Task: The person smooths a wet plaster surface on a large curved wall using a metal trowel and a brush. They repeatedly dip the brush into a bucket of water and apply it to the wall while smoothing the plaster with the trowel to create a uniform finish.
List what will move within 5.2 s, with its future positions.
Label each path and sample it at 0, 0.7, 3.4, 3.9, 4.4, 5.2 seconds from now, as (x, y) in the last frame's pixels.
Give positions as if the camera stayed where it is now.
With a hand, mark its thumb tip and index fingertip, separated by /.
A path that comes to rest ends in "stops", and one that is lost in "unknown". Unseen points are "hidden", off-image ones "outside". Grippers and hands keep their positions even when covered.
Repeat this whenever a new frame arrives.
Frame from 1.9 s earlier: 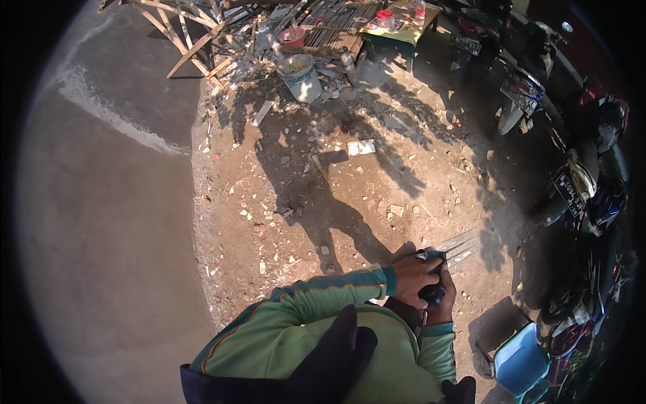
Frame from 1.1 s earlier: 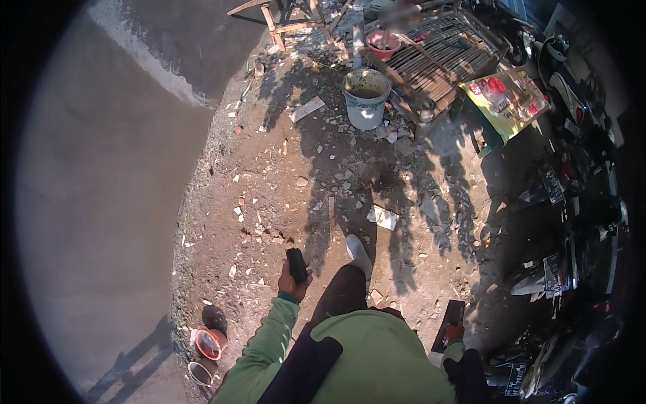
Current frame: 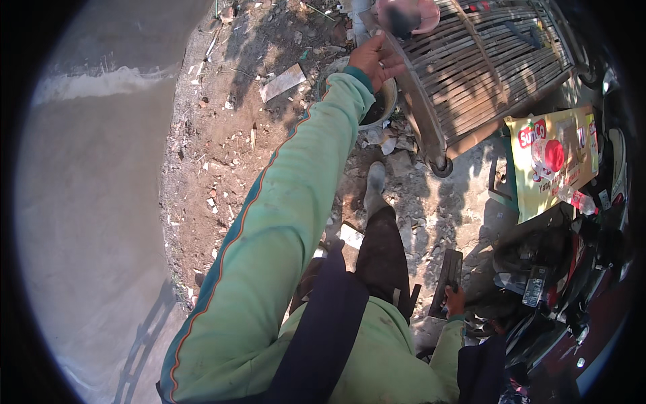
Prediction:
long dark plastering trowel: (446, 283) (474, 174) (82, 330) (98, 328) (106, 347) (95, 347)
left hand: (378, 39)/(389, 46) (252, 258)/(272, 227) (165, 397)/(169, 397) (134, 365)/(135, 366) (124, 378)/(120, 380) (112, 369)/(113, 365)
right hand: (446, 287)/(447, 287) (463, 172)/(463, 173) (126, 341)/(127, 338) (107, 333)/(109, 330) (111, 349)/(111, 347) (112, 361)/(114, 362)

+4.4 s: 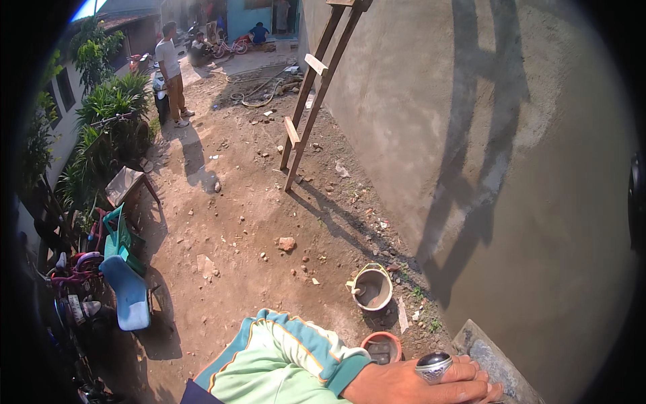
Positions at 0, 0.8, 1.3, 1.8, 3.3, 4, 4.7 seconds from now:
long dark plastering trowel: (493, 369) outside outside hidden hidden (421, 394) (348, 374)
orange bucket with wire handle: (382, 350) (382, 350) (382, 350) (382, 350) (382, 350) (382, 350) (398, 397)
left hand: (443, 387)/(466, 378) outside outside outside outside outside (343, 388)/(342, 384)
right hand: (480, 367)/(476, 366) outside outside outside unknown

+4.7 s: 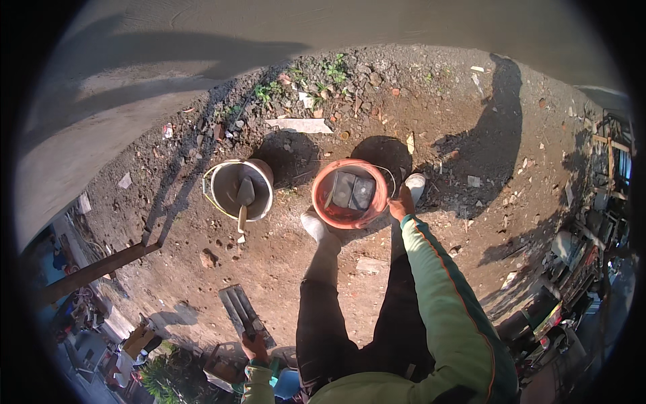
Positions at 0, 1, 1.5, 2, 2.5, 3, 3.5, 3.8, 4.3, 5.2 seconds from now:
long dark plastering trowel: (246, 317) (330, 219) (437, 165) (490, 193) (460, 277) (588, 103) hidden hidden hidden hidden
orange bucket with wire handle: (349, 194) (451, 142) (484, 125) (484, 125) (484, 125) (484, 125) hidden hidden hidden hidden
left hand: (261, 331)/(255, 330) (338, 245)/(327, 242) (438, 188)/(429, 186) (457, 175)/(457, 170) (457, 135)/(452, 126) (404, 54)/(389, 46) (232, 13)/outside (253, 30)/(242, 4) unknown
right hand: (387, 199)/(404, 182) (448, 166)/(451, 175) (500, 158)/(510, 153) (495, 205)/(490, 205) (465, 282)/(459, 284) (591, 123)/(585, 120) unknown

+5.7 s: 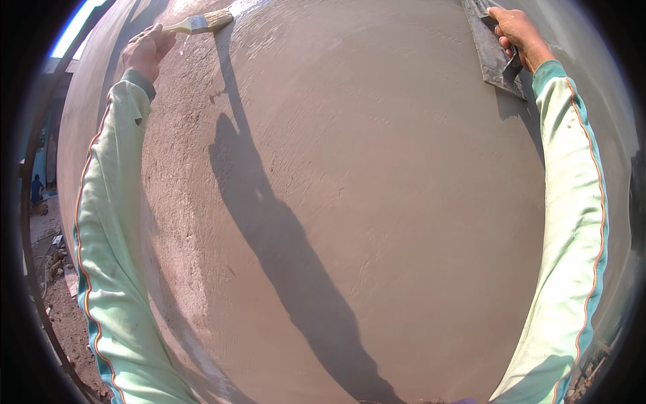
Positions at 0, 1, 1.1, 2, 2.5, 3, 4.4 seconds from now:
long dark plastering trowel: (495, 45) (597, 56) hidden (585, 63) outside (479, 23) (573, 42)
paintbrush with pale yellow handle: (190, 25) (583, 313) (603, 294) (511, 326) (526, 338) (526, 329) (508, 310)

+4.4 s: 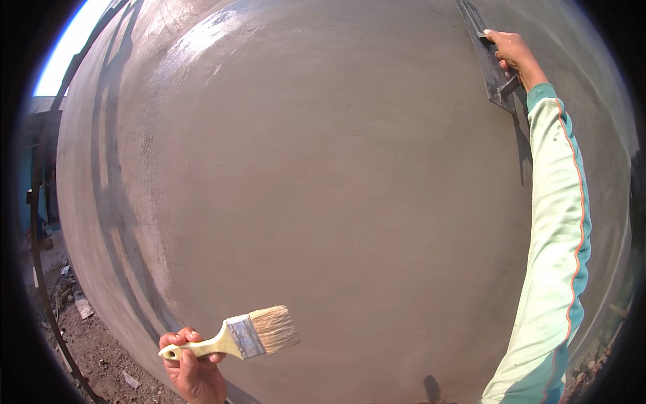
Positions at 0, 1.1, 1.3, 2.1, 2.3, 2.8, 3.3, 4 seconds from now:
long dark plastering trowel: (489, 56) (560, 128) (533, 101) (431, 146) (553, 215) (267, 383) (227, 384) (204, 392)
paintbrush with pale yellow handle: (234, 337) (255, 326) (251, 324) (255, 308) (267, 300) (147, 293) (97, 274) outside
left hand: (183, 350)/(174, 336) (205, 343)/(197, 331) (202, 336)/(195, 325) (202, 327)/(195, 312) (225, 295)/(219, 278) (123, 270)/(122, 264) (84, 278)/(82, 272) outside
right hand: (486, 31)/(485, 42) (561, 110)/(559, 118) (532, 84)/(532, 94) (448, 141)/(448, 128) (563, 206)/(561, 204) (256, 381)/(269, 379) (190, 370)/(208, 361) (185, 393)/(191, 382)

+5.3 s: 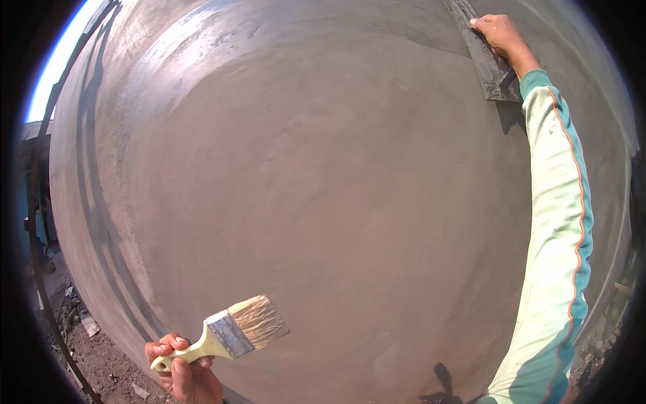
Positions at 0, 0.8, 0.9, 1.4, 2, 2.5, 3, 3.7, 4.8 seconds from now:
long dark plastering trowel: (482, 48) (555, 132) (544, 134) (409, 76) (164, 225) (467, 40) (581, 113) (603, 142) (626, 166)
paintbrush with pale yellow handle: (224, 334) (374, 74) (387, 42) (229, 42) (93, 293) (140, 348) (262, 293) (582, 62) hidden
left hand: (175, 360)/(162, 345) (347, 58)/(334, 55) (370, 27)/(354, 25) (192, 43)/(188, 43) (73, 310)/(72, 304) (117, 363)/(116, 357) (156, 323)/(137, 285) (574, 42)/(565, 34) unknown
right hand: (479, 22)/(484, 33) (561, 110)/(558, 114) (553, 115)/(549, 119) (398, 47)/(408, 58) (142, 241)/(152, 232) (457, 11)/(472, 8) (584, 99)/(586, 99) (610, 126)/(604, 128) unknown

